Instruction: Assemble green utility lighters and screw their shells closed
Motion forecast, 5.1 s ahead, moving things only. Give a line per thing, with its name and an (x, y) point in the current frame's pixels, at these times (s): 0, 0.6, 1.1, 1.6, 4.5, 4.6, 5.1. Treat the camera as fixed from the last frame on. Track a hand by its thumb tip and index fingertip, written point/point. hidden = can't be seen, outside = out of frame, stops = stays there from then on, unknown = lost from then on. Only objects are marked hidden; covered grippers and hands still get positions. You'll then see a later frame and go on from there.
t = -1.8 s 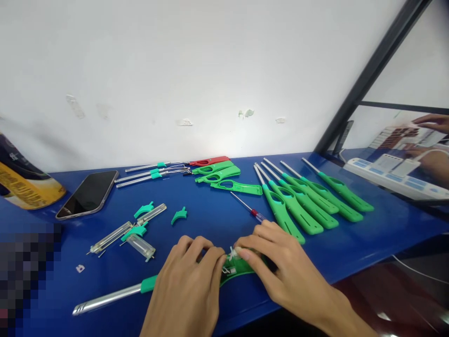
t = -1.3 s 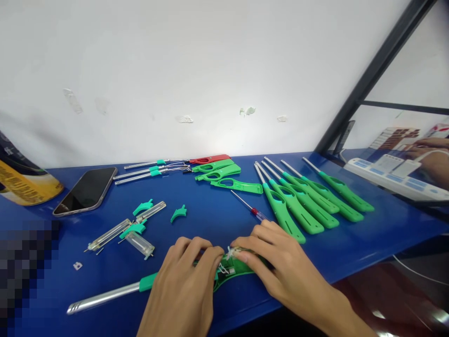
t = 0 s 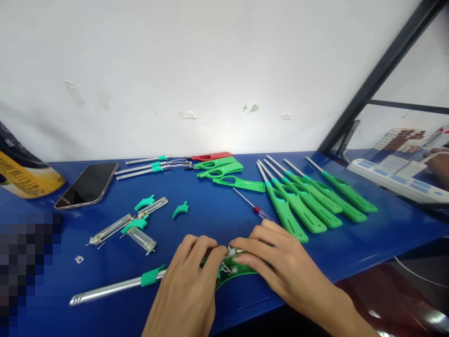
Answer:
green utility lighter body with metal nozzle: (219, 273) (220, 275) (221, 275) (221, 276) (212, 272) (212, 270) (213, 266)
clear plastic fuel tank: (237, 252) (239, 252) (239, 254) (241, 253) (244, 258) stops
left hand: (203, 262)/(228, 251) (214, 263)/(227, 258) (207, 265)/(226, 259) (215, 263)/(228, 258) unknown

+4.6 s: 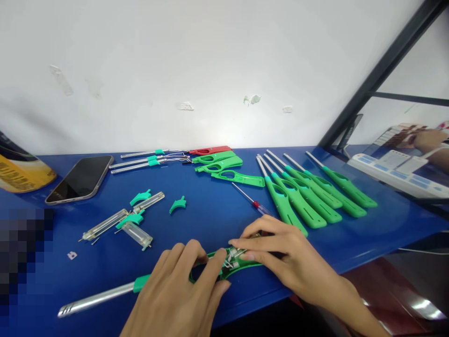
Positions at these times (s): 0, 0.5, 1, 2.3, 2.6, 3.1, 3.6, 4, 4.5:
green utility lighter body with metal nozzle: (209, 266) (210, 262) (210, 262) hidden (191, 270) (190, 269) (194, 267) stops
green lighter shell cover: (239, 178) (239, 178) (239, 178) (232, 167) (251, 209) (224, 253) (220, 263) (221, 264) (223, 260)
right hand: (242, 253)/(226, 246) (242, 255)/(225, 249) (245, 254)/(225, 248) (253, 177)/(241, 166) (267, 207)/(246, 195) (239, 265)/(220, 235) (235, 270)/(218, 245) (236, 272)/(217, 247) (232, 267)/(214, 244)

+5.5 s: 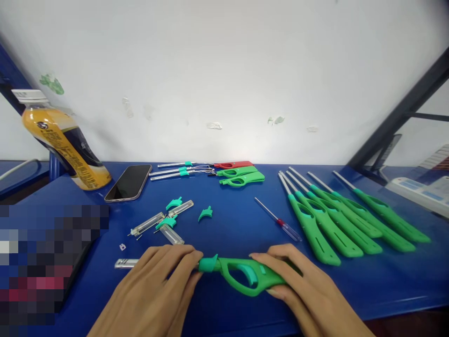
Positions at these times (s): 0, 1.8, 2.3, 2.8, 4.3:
green utility lighter body with metal nozzle: (226, 271) (241, 273) (245, 282) (242, 285) (279, 275)
green lighter shell cover: (261, 274) (264, 274) (267, 282) (259, 284) (247, 264)
right hand: (275, 283)/(255, 259) (282, 282)/(273, 269) (275, 301)/(270, 273) (272, 275)/(261, 270) (295, 226)/(285, 217)

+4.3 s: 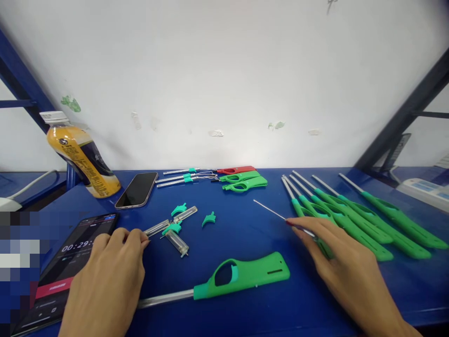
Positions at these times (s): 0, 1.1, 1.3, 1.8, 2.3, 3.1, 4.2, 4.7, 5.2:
green utility lighter body with metal nozzle: (221, 283) (221, 283) (221, 283) (221, 283) (221, 283) (221, 283) (215, 278) stops
green lighter shell cover: (248, 274) (248, 274) (248, 274) (248, 274) (248, 274) (248, 274) (267, 271) (260, 265) (260, 266)
red-handled screwdriver: (289, 222) (370, 262) (371, 261) (363, 254) (365, 251) (391, 254) (315, 247) (324, 227) (316, 226)
tiny metal screw: hidden hidden (276, 238) (276, 233) (276, 231) (299, 250) hidden hidden hidden
left hand: (142, 242)/(142, 250) (276, 227)/(271, 248) (272, 223)/(270, 238) (282, 223)/(276, 238) (285, 223)/(270, 234) (309, 242)/(299, 257) (270, 257)/(280, 256) (270, 269)/(277, 256) (268, 270)/(276, 255)
right hand: (298, 232)/(288, 222) (371, 265)/(408, 261) (366, 263)/(401, 262) (361, 259)/(388, 258) (366, 256)/(386, 254) (406, 253)/(422, 253) (319, 249)/(300, 235) (310, 226)/(302, 214) (308, 223)/(297, 207)

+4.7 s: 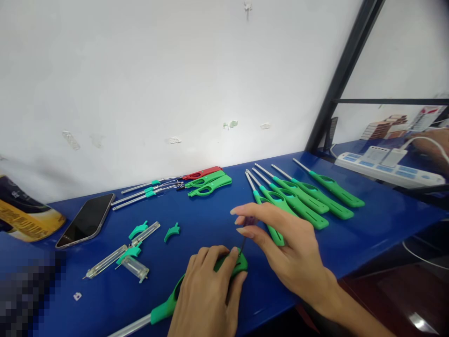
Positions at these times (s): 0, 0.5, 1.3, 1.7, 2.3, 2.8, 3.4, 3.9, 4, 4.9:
red-handled screwdriver: (248, 225) (244, 224) (243, 226) (250, 225) (248, 227) (248, 228) (241, 233) (245, 232) stops
right hand: (245, 224)/(233, 216) (245, 221)/(228, 210) (251, 222)/(227, 214) (256, 220)/(242, 201) (255, 218)/(238, 202) (252, 220)/(238, 204) (244, 230)/(226, 221) (250, 223)/(229, 215) (237, 237)/(231, 220) (238, 234)/(231, 209)

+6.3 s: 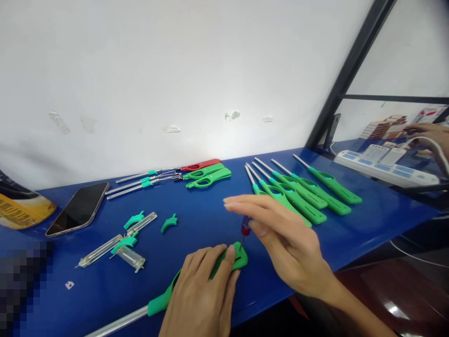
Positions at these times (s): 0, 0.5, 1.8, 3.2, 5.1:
green utility lighter body with metal nozzle: (175, 289) (174, 289) (175, 289) (174, 289) (184, 274)
green lighter shell cover: (234, 258) (234, 258) (234, 257) (234, 257) (217, 268)
red-handled screwdriver: (246, 229) (247, 228) (248, 229) (250, 230) (230, 245)
left hand: (228, 269)/(236, 249) (228, 270)/(237, 250) (228, 269)/(236, 249) (226, 268)/(236, 249) (234, 281)/(251, 257)
right hand: (251, 225)/(225, 209) (255, 221)/(228, 211) (249, 223)/(232, 208) (244, 227)/(236, 214) (236, 231)/(227, 240)

